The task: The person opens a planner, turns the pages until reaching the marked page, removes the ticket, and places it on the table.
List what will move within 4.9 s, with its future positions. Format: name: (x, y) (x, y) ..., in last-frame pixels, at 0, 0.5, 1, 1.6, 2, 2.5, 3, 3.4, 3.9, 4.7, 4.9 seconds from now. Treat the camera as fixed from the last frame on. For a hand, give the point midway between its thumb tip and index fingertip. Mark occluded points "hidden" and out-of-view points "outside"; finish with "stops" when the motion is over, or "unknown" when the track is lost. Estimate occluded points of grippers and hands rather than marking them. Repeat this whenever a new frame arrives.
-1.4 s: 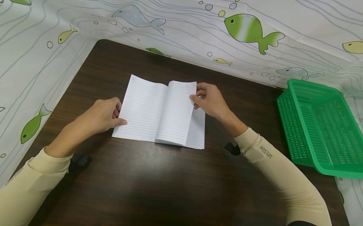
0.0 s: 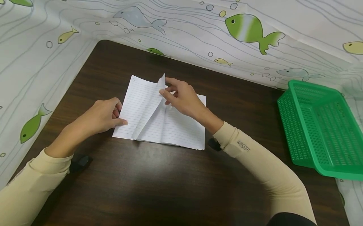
left hand: (118, 119) (118, 116) (116, 111) (119, 115) stops
right hand: (159, 85) (146, 93) (147, 101) (149, 102) (163, 94) (173, 93) (181, 93) (189, 101) (190, 106) (188, 96) (190, 92)

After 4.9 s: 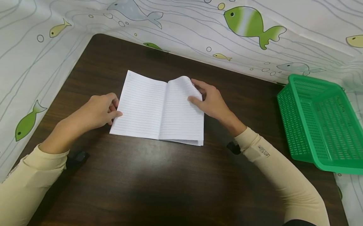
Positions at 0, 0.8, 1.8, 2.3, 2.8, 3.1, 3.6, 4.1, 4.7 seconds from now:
right hand: (187, 89) (189, 83) (163, 82) (149, 88) (133, 100) (135, 107) (140, 107) (167, 91) (190, 96)

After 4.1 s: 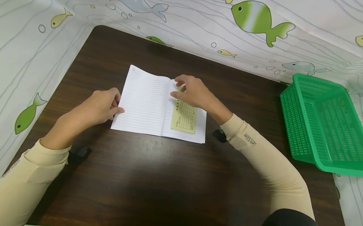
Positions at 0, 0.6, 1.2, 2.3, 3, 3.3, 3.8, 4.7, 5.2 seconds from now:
yellow paper ticket: (184, 109) (186, 108) (186, 108) (191, 107) (193, 106) (196, 107) (204, 108) (225, 117) (233, 119)
right hand: (170, 87) (193, 93) (193, 94) (195, 92) (198, 90) (200, 90) (209, 94) (229, 105) (238, 107)

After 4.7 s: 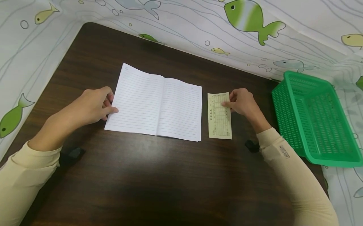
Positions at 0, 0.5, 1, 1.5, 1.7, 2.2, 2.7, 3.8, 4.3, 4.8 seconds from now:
yellow paper ticket: (220, 116) (227, 117) (229, 118) stops
left hand: (110, 108) (109, 108) (110, 108) (110, 108) (110, 108) (110, 108) (109, 108) (109, 105) (103, 96) (104, 96)
right hand: (223, 103) (231, 105) (236, 102) (235, 102) (233, 101) (223, 98) (211, 97) (198, 103) stops

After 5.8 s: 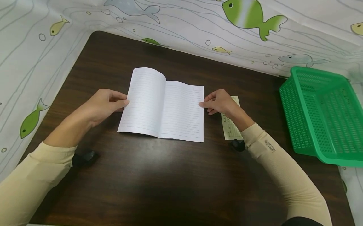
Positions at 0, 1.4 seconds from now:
lined notebook: (162, 107) (181, 108)
left hand: (123, 100) (168, 97)

